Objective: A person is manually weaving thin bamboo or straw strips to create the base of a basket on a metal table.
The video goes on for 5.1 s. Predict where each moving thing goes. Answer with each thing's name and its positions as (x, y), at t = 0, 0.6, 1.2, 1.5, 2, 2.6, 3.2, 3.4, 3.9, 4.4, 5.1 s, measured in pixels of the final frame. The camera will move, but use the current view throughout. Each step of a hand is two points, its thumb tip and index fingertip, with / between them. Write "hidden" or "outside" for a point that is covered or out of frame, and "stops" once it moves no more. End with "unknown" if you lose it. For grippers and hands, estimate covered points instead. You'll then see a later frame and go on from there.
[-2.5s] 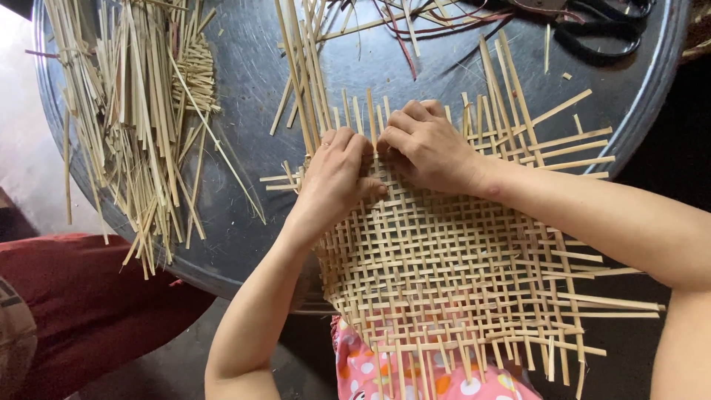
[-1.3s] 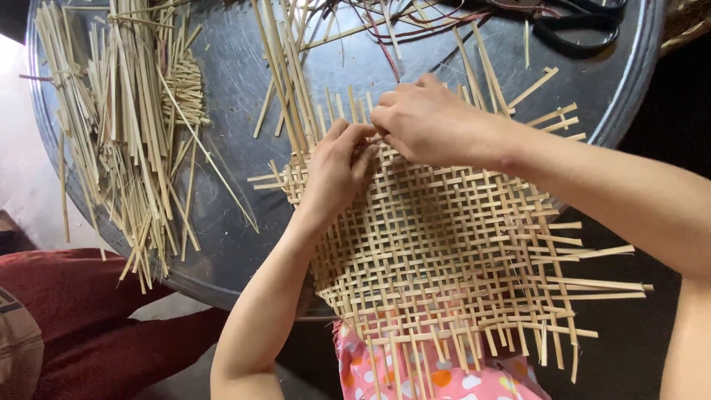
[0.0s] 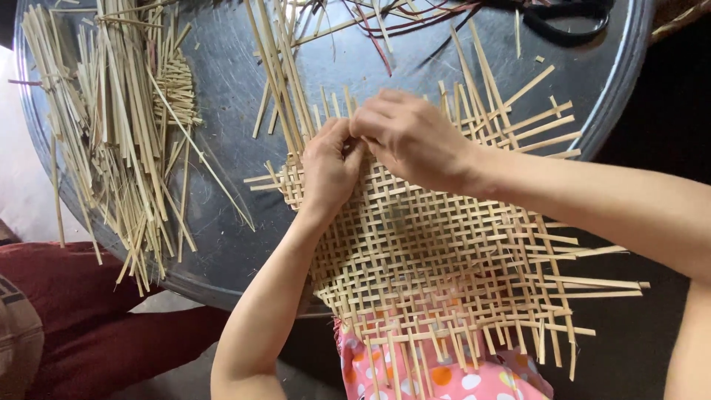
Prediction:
left hand: (363, 139)/(361, 140) (371, 144)/(371, 136) (374, 160)/(371, 147) (374, 163)/(374, 143) (384, 181)/(372, 144) (319, 125)/(326, 112) (404, 149)/(397, 139) (392, 141)/(387, 137) (369, 130)/(386, 107) (407, 143)/(402, 127) (392, 132)/(393, 132)
right hand: (365, 140)/(360, 142) (388, 118)/(381, 109) (382, 127)/(387, 118) (388, 139)/(395, 130) (387, 131)/(391, 132) (393, 136)/(394, 134) (414, 89)/(391, 93) (412, 111)/(403, 116) (407, 100)/(395, 103) (401, 104)/(392, 101) (402, 128)/(407, 128)

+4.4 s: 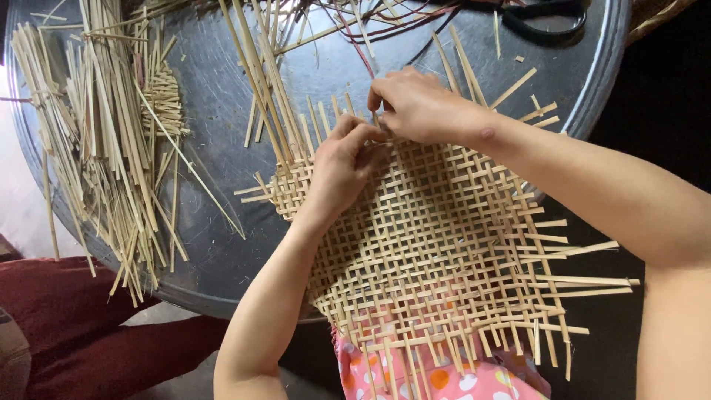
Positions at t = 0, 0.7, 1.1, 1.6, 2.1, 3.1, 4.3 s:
left hand: (390, 152)/(385, 136) (376, 141)/(377, 141) (373, 144)/(377, 141) (389, 163)/(377, 149) (390, 166)/(374, 152) (380, 134)/(402, 124) (383, 156)/(399, 152)
right hand: (383, 114)/(374, 111) (385, 137)/(390, 137) (396, 132)/(397, 128) (396, 132)/(401, 137) (407, 126)/(412, 127) (421, 116)/(399, 116) (424, 162)/(416, 168)

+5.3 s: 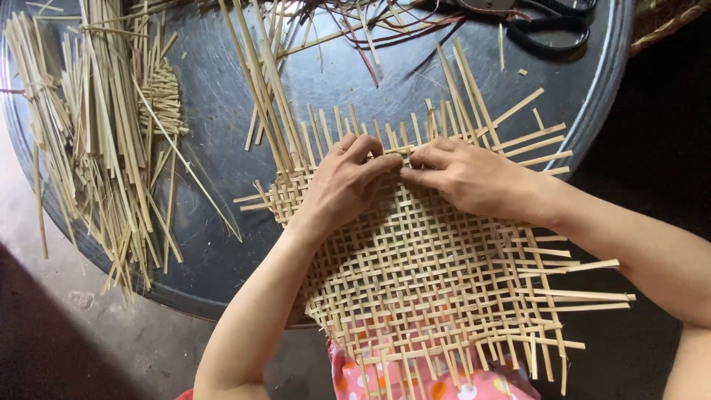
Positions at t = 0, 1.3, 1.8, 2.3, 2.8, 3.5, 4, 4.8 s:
left hand: (382, 171)/(402, 162) (382, 169)/(405, 161) (379, 172)/(402, 165) (375, 172)/(396, 167) (394, 149)/(390, 156) (384, 155)/(396, 147) (394, 149)/(391, 144) (392, 161)/(391, 146)
right hand: (427, 178)/(405, 175) (414, 180)/(391, 172) (421, 188)/(393, 182) (420, 194)/(388, 184) (396, 119)/(381, 122) (403, 125)/(399, 134) (410, 152)/(422, 153) (412, 145)/(411, 145)

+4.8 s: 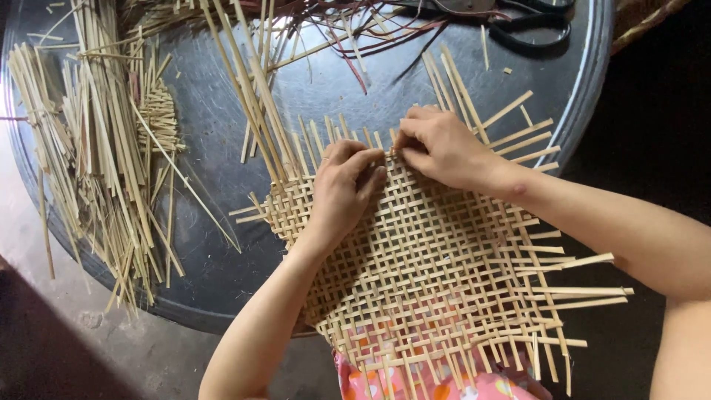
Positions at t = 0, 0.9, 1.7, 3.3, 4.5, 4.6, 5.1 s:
woven bamboo mat: (416, 251) (413, 248) (398, 253) (401, 265) (408, 264) stops
long thin bamboo strip: hidden hidden hidden (240, 143) (229, 128) (228, 128) (242, 118)
left hand: (383, 168)/(381, 154) (378, 141)/(376, 132) (326, 280)/(334, 302) (254, 176)/(252, 177) (252, 181)/(247, 183) (260, 184)/(257, 192) (268, 192)/(269, 195)
right hand: (403, 151)/(402, 151) (404, 152)/(400, 156) (570, 102)/(570, 88) (396, 167)/(366, 157) (270, 171)/(265, 167) (274, 170)/(266, 170) (280, 165)/(277, 171)

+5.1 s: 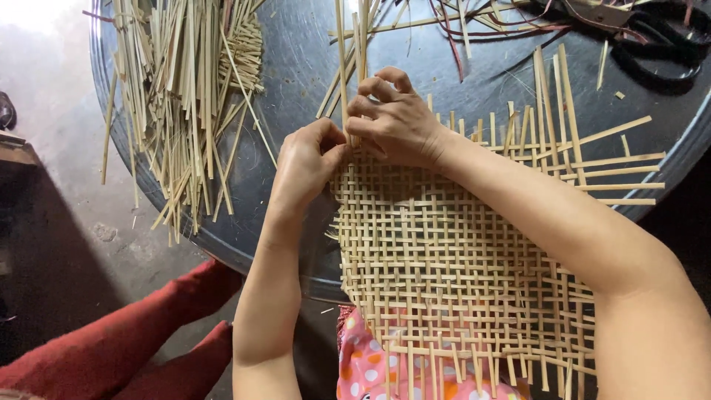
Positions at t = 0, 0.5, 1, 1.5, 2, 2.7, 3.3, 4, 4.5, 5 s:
long thin bamboo strip: (341, 67) hidden hidden hidden (335, 58) (378, 65) (443, 76) (469, 89) (459, 108) (456, 125)
left hand: (342, 147)/(343, 151) (345, 148)/(349, 140) (334, 115)/(322, 132) (345, 97)/(338, 115) (346, 112)/(336, 119) (345, 141)/(348, 134) (343, 142)/(347, 142) (351, 148)/(350, 147) (355, 127)/(350, 145) (363, 136)/(347, 145)
right hand: (362, 124)/(357, 130) (362, 129)/(362, 131) (349, 129)/(356, 126) (360, 130)/(360, 132) (347, 132)/(354, 128) (347, 129)/(347, 111) (378, 126)/(382, 125) (382, 136)/(377, 128) (386, 144)/(379, 143) (390, 151)/(383, 151)

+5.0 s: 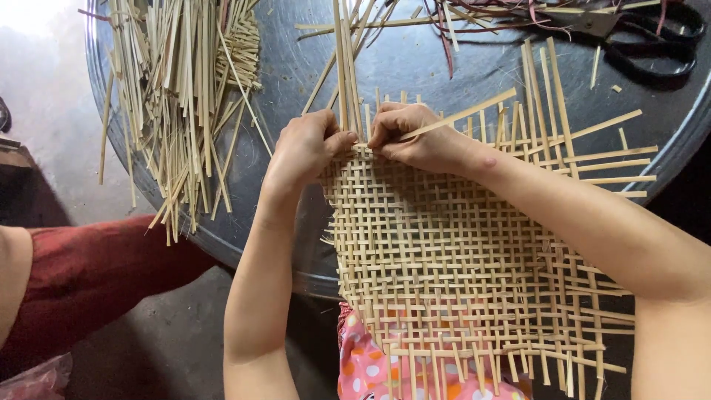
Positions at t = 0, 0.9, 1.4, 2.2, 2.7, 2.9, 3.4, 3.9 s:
long thin bamboo strip: (447, 121) hidden hidden hidden (446, 124) (449, 127) (437, 141) (458, 137)
left hand: (352, 135)/(337, 144) (326, 147)/(319, 155) (324, 156)/(314, 164) (329, 158)/(328, 155) stops
right hand: (381, 149)/(374, 150) (340, 139)/(341, 124) (325, 131)/(341, 132) (331, 145)/(342, 136) (335, 127)/(343, 127) (333, 128)/(342, 132) (333, 137)/(345, 144) (348, 134)/(357, 134)

